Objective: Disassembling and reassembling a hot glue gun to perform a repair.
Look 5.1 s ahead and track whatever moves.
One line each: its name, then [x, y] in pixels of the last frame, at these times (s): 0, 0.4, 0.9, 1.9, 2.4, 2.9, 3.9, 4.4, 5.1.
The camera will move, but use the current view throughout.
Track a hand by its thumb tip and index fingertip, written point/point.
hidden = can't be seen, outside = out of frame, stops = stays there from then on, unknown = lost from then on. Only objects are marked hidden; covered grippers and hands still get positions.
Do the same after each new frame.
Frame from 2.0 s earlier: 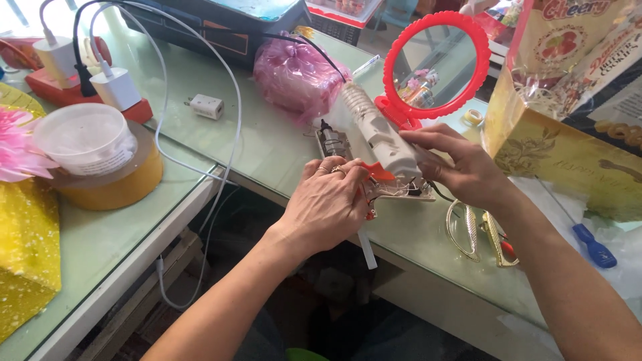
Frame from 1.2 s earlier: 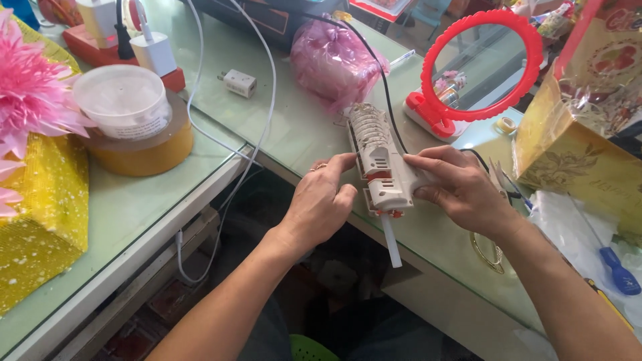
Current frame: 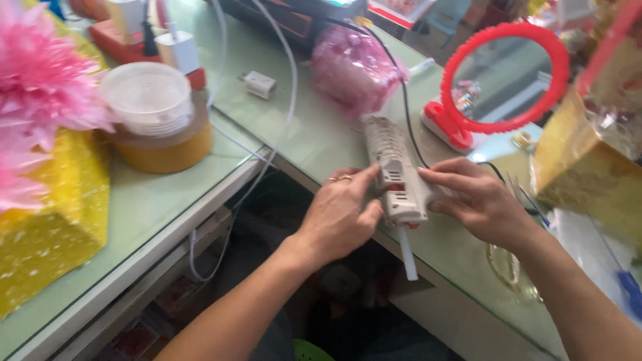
white hot glue gun: [397, 178] [397, 176] [395, 175] [404, 188] [409, 179] [377, 141] [371, 137] [418, 176] [429, 184]
left hand: [376, 204]/[379, 164] [378, 202]/[379, 161] [373, 203]/[375, 161] [397, 162]/[407, 151] [409, 177]/[406, 145] [392, 159]/[398, 146] [383, 142]/[390, 141] [408, 173]/[412, 139] [434, 201]/[419, 148]
right hand: [432, 206]/[420, 173] [436, 206]/[424, 171] [437, 203]/[425, 169] [433, 206]/[421, 173] [413, 132]/[407, 136] [418, 138]/[412, 143] [394, 128]/[400, 145] [440, 155]/[429, 144] [465, 222]/[456, 178]

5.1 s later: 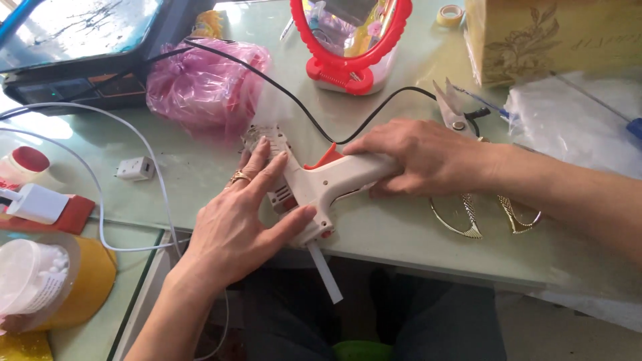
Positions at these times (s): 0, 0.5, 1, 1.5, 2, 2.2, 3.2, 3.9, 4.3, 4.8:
white hot glue gun: [311, 186] [302, 187] [300, 178] [297, 159] [295, 163] [295, 161] [299, 160] [293, 186] stops
left hand: [310, 211]/[284, 153] [327, 224]/[283, 148] [328, 204]/[279, 152] [325, 181]/[285, 153] [320, 179]/[283, 142] [319, 176]/[281, 135] [328, 176]/[277, 123] [314, 207]/[262, 140] [319, 208]/[271, 144] [321, 210]/[269, 146]
right hand: [377, 194]/[343, 154] [363, 181]/[347, 164] [327, 156]/[327, 155] [332, 146]/[329, 128] [341, 175]/[340, 145] [341, 174]/[340, 146] [355, 186]/[347, 157] [356, 227]/[344, 178] [355, 232]/[339, 175] [344, 236]/[325, 167]

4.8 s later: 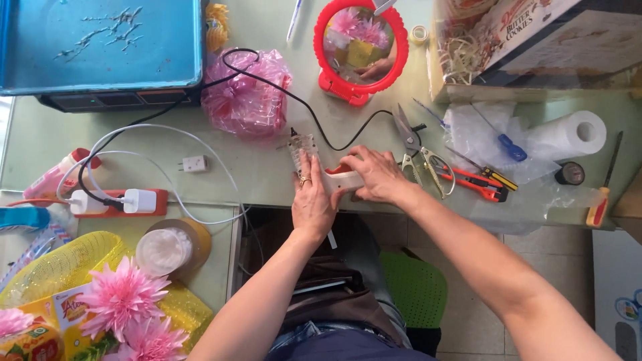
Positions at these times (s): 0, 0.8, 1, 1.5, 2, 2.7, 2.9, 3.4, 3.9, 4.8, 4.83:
white hot glue gun: [327, 178] [326, 180] [324, 179] [329, 185] [336, 184] [327, 190] [328, 189] [325, 190] [322, 189] [307, 169] [306, 170]
left hand: [346, 192]/[313, 156] [344, 193]/[314, 158] [333, 194]/[316, 157] [330, 203]/[317, 161] [332, 205]/[319, 162] [326, 209]/[320, 166] [324, 209]/[319, 166] [322, 209]/[317, 167] [323, 207]/[315, 163] [305, 204]/[297, 165] [305, 204]/[296, 165]
right hand: [355, 202]/[342, 163] [353, 197]/[343, 161] [352, 194]/[345, 166] [336, 215]/[340, 211] [383, 188]/[382, 191] [374, 183]/[380, 181] [374, 183]/[379, 178] [381, 183]/[382, 176] [342, 199]/[340, 192] [304, 157]/[316, 143] [304, 157]/[317, 144]

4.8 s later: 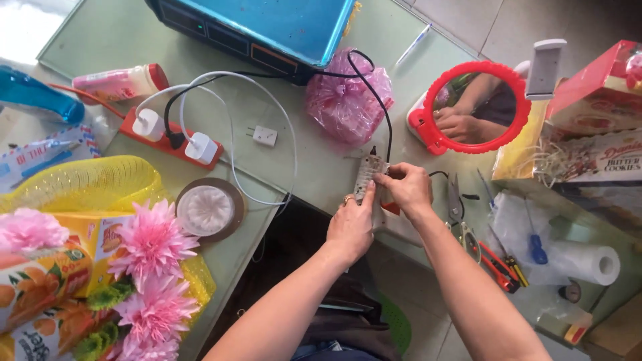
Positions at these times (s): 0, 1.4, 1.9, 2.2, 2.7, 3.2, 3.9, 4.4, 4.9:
white hot glue gun: [373, 191] [375, 212] [388, 227] [383, 229] [374, 219] [379, 230] [382, 215] [414, 217] [385, 215]
left hand: [364, 224]/[370, 183] [366, 227]/[364, 187] [380, 237]/[378, 194] [378, 240]/[377, 197] [370, 239]/[371, 200] [375, 241]/[368, 215] [375, 230]/[371, 190] [418, 233]/[407, 212] [382, 231]/[378, 187]
right hand: [375, 177]/[388, 170] [441, 244]/[442, 231] [428, 254]/[419, 229] [417, 255]/[420, 239] [390, 241]/[400, 215] [397, 248]/[403, 227] [401, 234]/[406, 211] [432, 231]/[440, 212] [399, 237]/[409, 213]

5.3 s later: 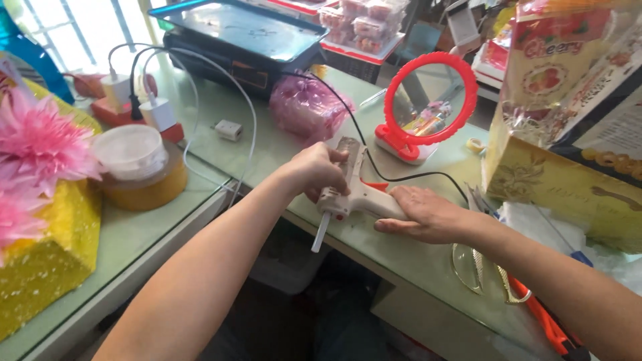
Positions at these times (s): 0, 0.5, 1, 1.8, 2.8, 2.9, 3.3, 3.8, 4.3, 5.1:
white hot glue gun: [357, 193] [355, 190] [352, 188] [355, 189] [352, 187] [353, 185] [354, 184] [349, 190] [359, 168] [357, 174]
left hand: [348, 192]/[345, 157] [362, 158]/[330, 155] [363, 153]/[346, 161] [374, 150]/[362, 158] [364, 148]/[359, 156] [366, 147]/[363, 155] [366, 145]/[363, 153] [358, 149]/[351, 154] [366, 139]/[355, 150] [372, 142]/[345, 151]
right hand: [374, 226]/[387, 202] [380, 227]/[390, 205] [379, 228]/[394, 207] [377, 131]/[379, 150] [393, 136]/[381, 149] [400, 142]/[388, 154] [409, 156]/[396, 150] [402, 151]/[389, 146] [387, 205]/[394, 170] [376, 211]/[379, 178]

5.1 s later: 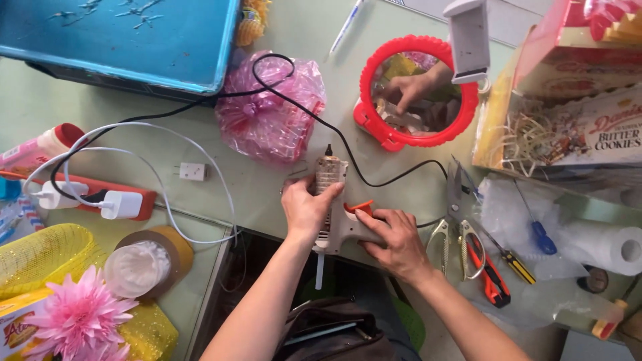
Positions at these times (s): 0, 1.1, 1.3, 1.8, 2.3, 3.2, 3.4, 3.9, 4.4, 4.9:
white hot glue gun: [337, 216] [337, 214] [338, 216] [340, 220] [342, 220] [345, 224] [345, 223] [347, 227] [349, 220] [348, 222]
blue-handled screwdriver: [541, 234] [537, 223] [527, 239] [400, 206] [389, 196] [373, 190] [275, 165] [38, 233] [65, 206] outside
black power plug: [94, 199] [94, 199] [94, 199] [94, 199] [94, 199] [94, 199] [94, 199] [90, 181] [120, 177] [56, 147]
left hand: [346, 185]/[321, 178] [340, 184]/[313, 177] [342, 187]/[317, 179] [345, 188]/[316, 178] [345, 188]/[318, 179] [341, 189]/[321, 184] [344, 189]/[323, 187] [324, 177]/[315, 174] [334, 184]/[321, 174] [333, 186]/[324, 182]
right hand: [359, 243]/[358, 213] [527, 225]/[538, 220] [520, 243]/[520, 226] [394, 202]/[390, 198] [381, 195]/[385, 195] [367, 194]/[385, 192] [280, 167]/[275, 149] [43, 209]/[42, 215] [70, 188]/[77, 182] [2, 177]/[10, 189]

